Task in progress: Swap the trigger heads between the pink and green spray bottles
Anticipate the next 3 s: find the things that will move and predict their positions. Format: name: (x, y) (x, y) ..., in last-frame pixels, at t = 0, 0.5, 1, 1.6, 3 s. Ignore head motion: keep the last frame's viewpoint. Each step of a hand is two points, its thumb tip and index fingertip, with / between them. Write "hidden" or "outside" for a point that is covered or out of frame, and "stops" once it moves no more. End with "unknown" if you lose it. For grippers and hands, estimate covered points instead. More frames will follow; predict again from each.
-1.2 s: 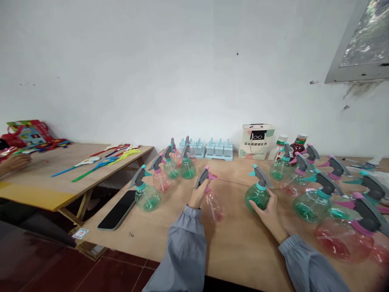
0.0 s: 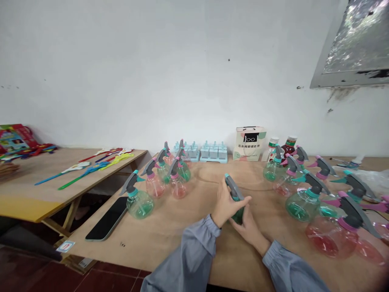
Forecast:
green spray bottle: (237, 207) (219, 208) (221, 214) (224, 217) (222, 223)
pink spray bottle: (334, 233) (298, 221) (273, 212) (254, 192) (254, 193)
left hand: (244, 199)/(231, 179) (217, 186)/(217, 176) (215, 187)/(218, 180) (218, 188)/(220, 183) (219, 187)/(223, 189)

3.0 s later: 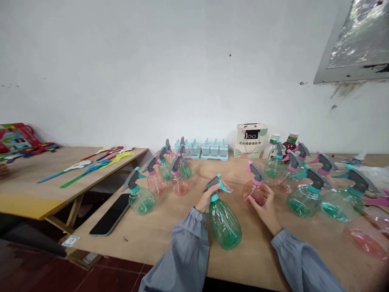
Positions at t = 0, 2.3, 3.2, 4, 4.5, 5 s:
green spray bottle: (224, 219) (168, 198) stops
pink spray bottle: (255, 190) (230, 204) (221, 198) (223, 201) (223, 201) (220, 204)
green spray bottle: (305, 198) (305, 198) (276, 201) (256, 192) stops
left hand: (220, 183)/(224, 185) (233, 192)/(224, 174) (218, 175)/(215, 164) (219, 176)/(219, 175) stops
right hand: (249, 197)/(263, 184) (273, 216)/(283, 202) (272, 196)/(302, 185) (252, 194)/(264, 183) stops

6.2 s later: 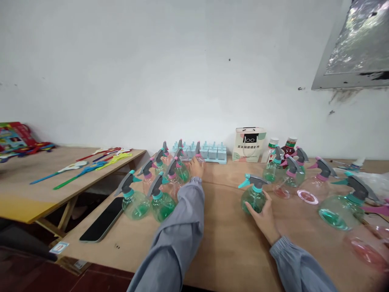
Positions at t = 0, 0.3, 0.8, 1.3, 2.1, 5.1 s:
green spray bottle: (253, 199) (252, 198) (234, 201) (214, 201) (218, 210) (198, 169)
pink spray bottle: (286, 182) (286, 182) (286, 182) (288, 180) (261, 193) (237, 202)
left hand: (202, 163)/(196, 157) (201, 158)/(193, 152) (240, 192)/(227, 175) (214, 184)/(211, 174) (213, 182)/(213, 186) (244, 192)/(230, 174)
right hand: (247, 202)/(262, 190) (246, 203)/(259, 190) (230, 213)/(240, 194) (276, 178)/(301, 175) (252, 195)/(266, 185) (235, 209)/(241, 193)

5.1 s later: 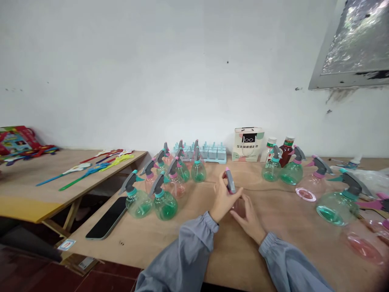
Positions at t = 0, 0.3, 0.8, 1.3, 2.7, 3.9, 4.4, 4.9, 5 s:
pink spray bottle: (235, 199) (223, 203) (220, 203) (220, 209) (216, 202) (197, 182) stops
green spray bottle: (272, 168) (271, 167) (258, 182) (251, 191) (251, 192) (230, 208) (223, 207) stops
pink spray bottle: (368, 239) (368, 239) (368, 239) (368, 239) (368, 239) (368, 239) (322, 227) (294, 219) (278, 203)
left hand: (243, 190)/(228, 172) (232, 187)/(224, 176) (216, 178)/(217, 177) (217, 181)/(218, 182) (214, 180)/(212, 182) (237, 191)/(230, 177) (228, 190)/(225, 177) (216, 179)/(216, 174) (216, 180)/(217, 176)
right hand: (234, 206)/(239, 191) (268, 168)/(281, 164) (254, 184)/(266, 175) (247, 196)/(258, 184) (247, 196)/(258, 184) (249, 217)/(260, 198) unknown

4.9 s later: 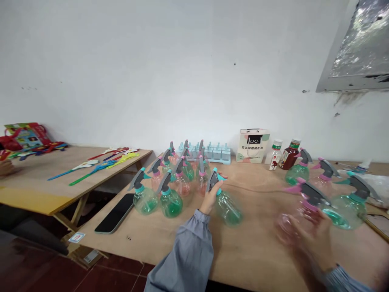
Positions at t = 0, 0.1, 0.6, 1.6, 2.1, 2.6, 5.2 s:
green spray bottle: (227, 204) (227, 204) (227, 212) (224, 214) (219, 209) (201, 200) (200, 201)
pink spray bottle: (299, 221) (283, 205) (261, 195) (261, 196) (261, 195) (260, 194) hidden
green spray bottle: (346, 208) (346, 208) (346, 208) (346, 208) (346, 208) (346, 208) (272, 199)
left hand: (222, 179)/(222, 174) (223, 180)/(222, 176) (227, 182)/(228, 182) (224, 181)/(228, 183) (226, 188)/(225, 186) (207, 188)/(189, 173) unknown
right hand: (281, 213)/(301, 200) (271, 206)/(289, 194) (252, 195)/(267, 186) (250, 199)/(266, 187) (250, 199)/(267, 188) (251, 198)/(264, 188) (267, 201)/(280, 191)

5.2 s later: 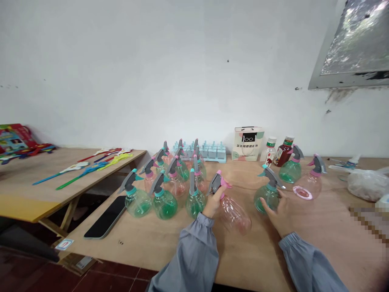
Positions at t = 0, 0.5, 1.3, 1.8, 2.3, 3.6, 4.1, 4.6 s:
pink spray bottle: hidden (230, 207) (225, 198) (221, 166) (218, 161) (212, 160) stops
green spray bottle: (267, 196) (267, 196) (267, 196) (267, 196) (266, 197) (243, 203) (236, 208) (239, 212)
pink spray bottle: (309, 182) (309, 182) (309, 182) (309, 182) (309, 182) (310, 185) (291, 188) (268, 190)
right hand: (262, 199)/(275, 188) (262, 199)/(275, 189) (262, 198)/(275, 189) (262, 199)/(275, 189) (261, 200)/(273, 190) (290, 191)/(311, 186) (278, 191)/(301, 187) (258, 198)/(274, 186)

